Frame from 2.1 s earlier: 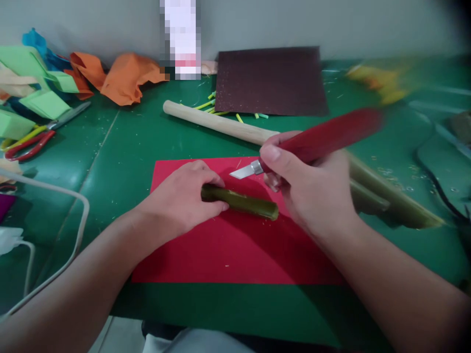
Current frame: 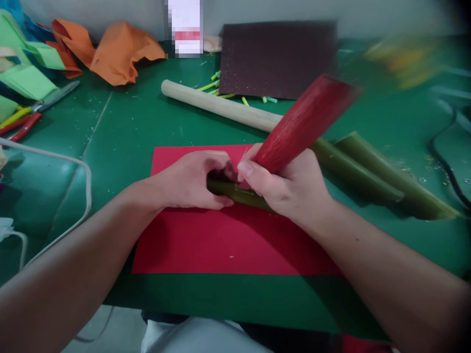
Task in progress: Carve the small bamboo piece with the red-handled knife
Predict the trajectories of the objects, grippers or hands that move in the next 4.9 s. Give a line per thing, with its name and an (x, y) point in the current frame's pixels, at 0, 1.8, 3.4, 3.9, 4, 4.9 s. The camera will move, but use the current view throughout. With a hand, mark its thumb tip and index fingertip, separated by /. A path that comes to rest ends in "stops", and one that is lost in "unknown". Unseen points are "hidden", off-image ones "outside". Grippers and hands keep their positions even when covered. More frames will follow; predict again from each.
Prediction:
red-handled carving knife: (294, 132) (297, 139) (299, 133) (297, 131) (299, 131) (318, 129)
right hand: (235, 161)/(247, 180) (240, 170)/(259, 185) (235, 166)/(244, 180) (236, 168)/(254, 184) (240, 168)/(256, 183) (247, 160)/(256, 181)

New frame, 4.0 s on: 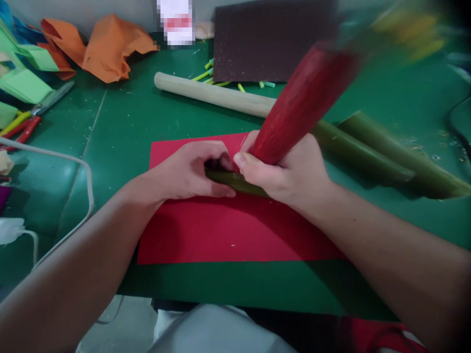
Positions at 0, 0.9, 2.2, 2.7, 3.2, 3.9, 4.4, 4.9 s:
red-handled carving knife: (296, 110) (315, 104) (297, 111) (298, 108) (293, 114) (295, 111) (299, 113) (292, 114)
right hand: (236, 155)/(254, 169) (243, 146)/(254, 167) (225, 152)/(243, 167) (226, 150)/(244, 167) (232, 153)/(246, 167) (242, 153)/(262, 166) (229, 153)/(247, 169) (235, 152)/(253, 167)

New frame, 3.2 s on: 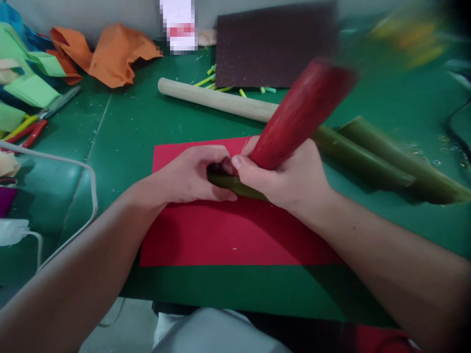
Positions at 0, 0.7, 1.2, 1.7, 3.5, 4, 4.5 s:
red-handled carving knife: (294, 122) (297, 119) (300, 121) (294, 122) (320, 116) (297, 120) (290, 119)
right hand: (234, 158)/(248, 172) (244, 158)/(264, 171) (232, 158)/(249, 174) (237, 157)/(255, 172) (243, 154)/(258, 173) (229, 159)/(245, 173) (234, 158)/(250, 173)

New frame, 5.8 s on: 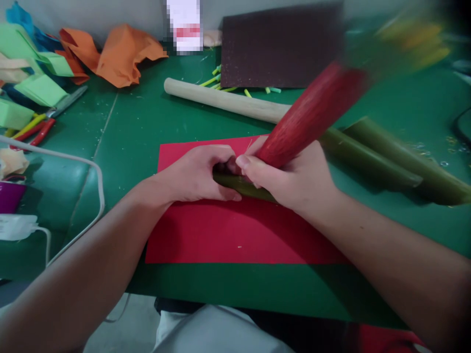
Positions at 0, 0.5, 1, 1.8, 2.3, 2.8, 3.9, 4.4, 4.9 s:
red-handled carving knife: (303, 120) (298, 120) (307, 115) (315, 113) (302, 115) (306, 115) (307, 114) (305, 115) (425, 77)
right hand: (238, 158)/(249, 172) (247, 157)/(261, 171) (253, 154)/(272, 170) (254, 153)/(271, 172) (251, 156)/(268, 171) (250, 157)/(265, 173) (251, 154)/(264, 173) (252, 154)/(266, 171) (292, 108)/(291, 143)

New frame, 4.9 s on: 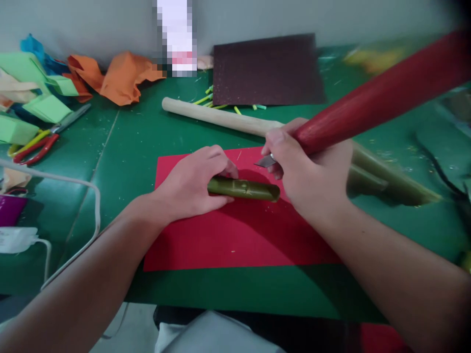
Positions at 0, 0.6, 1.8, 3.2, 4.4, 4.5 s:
red-handled carving knife: (357, 111) (332, 111) (163, 144) (205, 161) (206, 161) (203, 158)
small green bamboo piece: (244, 189) (241, 185) (249, 159) (241, 194) (237, 193) (237, 193)
left hand: (231, 193)/(232, 181) (244, 199)/(235, 169) (134, 122)/(166, 133) (204, 139)/(214, 158) (228, 146)/(220, 161) (223, 143)/(215, 160)
right hand: (268, 129)/(271, 156) (262, 149)/(267, 164) (258, 168)/(253, 135) (246, 153)/(233, 154) (239, 156)/(236, 159) (238, 154)/(237, 159)

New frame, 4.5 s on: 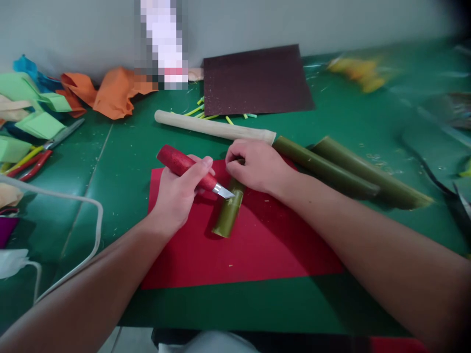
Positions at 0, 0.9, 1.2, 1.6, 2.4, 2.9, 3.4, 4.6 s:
red-handled carving knife: (194, 172) (200, 179) (198, 176) (193, 168) (190, 171) (193, 166) (196, 161) (192, 161)
left hand: (212, 156)/(206, 172) (224, 173)/(216, 183) (221, 166)/(214, 180) (215, 158)/(210, 168) (225, 161)/(213, 172) (232, 168)/(224, 178) (225, 171)/(226, 179) (224, 169)/(225, 177)

